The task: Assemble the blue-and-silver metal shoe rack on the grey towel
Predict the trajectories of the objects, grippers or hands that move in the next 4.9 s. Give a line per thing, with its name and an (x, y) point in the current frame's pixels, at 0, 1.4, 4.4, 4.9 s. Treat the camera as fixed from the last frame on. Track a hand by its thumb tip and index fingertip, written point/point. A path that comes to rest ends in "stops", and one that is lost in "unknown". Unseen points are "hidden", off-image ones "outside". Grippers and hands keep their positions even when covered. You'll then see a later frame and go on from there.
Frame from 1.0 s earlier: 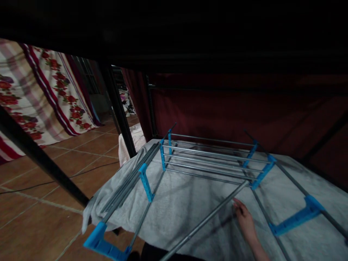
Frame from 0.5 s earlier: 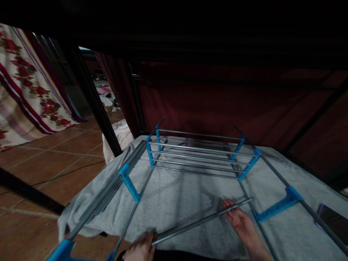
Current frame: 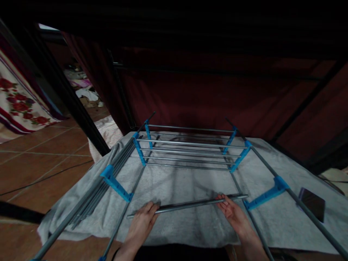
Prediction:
silver metal rod: (188, 205) (191, 198) (191, 202) (192, 202)
left hand: (157, 212)/(160, 209) (158, 203)/(164, 196) unknown

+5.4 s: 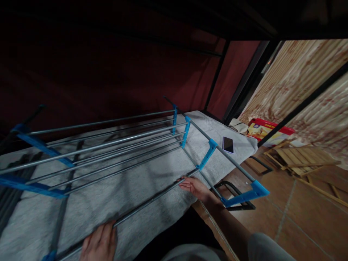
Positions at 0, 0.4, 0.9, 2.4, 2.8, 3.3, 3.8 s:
silver metal rod: (151, 201) (149, 204) (146, 207) (150, 203) stops
right hand: (184, 178)/(182, 179) (176, 191)/(176, 194) (157, 206)/(151, 203) (159, 203)/(151, 204) stops

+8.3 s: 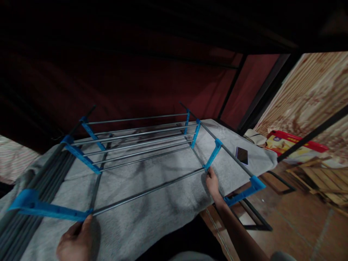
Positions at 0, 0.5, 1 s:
left hand: (91, 217)/(87, 225) (89, 217)/(87, 223) (86, 225)/(83, 219)

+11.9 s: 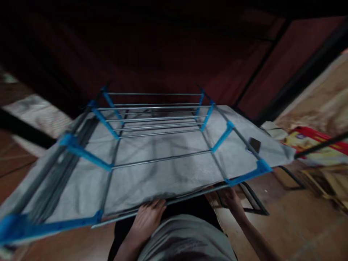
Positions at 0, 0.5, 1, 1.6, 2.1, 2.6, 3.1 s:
silver metal rod: (171, 202) (168, 203) (170, 204) (166, 209) stops
left hand: (163, 207)/(166, 204) (164, 211)/(166, 209) (87, 236)/(81, 233) (95, 223)/(98, 218) (89, 226)/(97, 217) (87, 234)/(95, 226) (91, 236)/(97, 223)
right hand: (221, 191)/(217, 189) (176, 209)/(169, 204) (177, 207)/(169, 206) (138, 224)/(130, 219) (107, 232)/(91, 232) (108, 232)/(93, 234) (100, 234)/(96, 235)

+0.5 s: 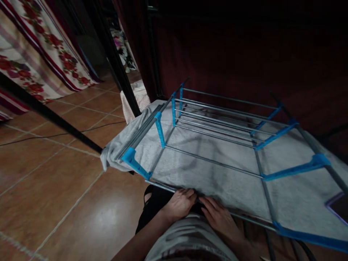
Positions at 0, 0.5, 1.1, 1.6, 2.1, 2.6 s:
left hand: (196, 203)/(196, 202) (146, 182)/(142, 178) (150, 177)/(151, 175) (149, 177)/(152, 174) (146, 181)/(149, 179) (147, 184)/(150, 178)
right hand: (206, 208)/(201, 200) (205, 208)/(197, 201) (173, 198)/(168, 190) (154, 189)/(146, 181) (154, 189)/(146, 184) (150, 186)/(146, 185)

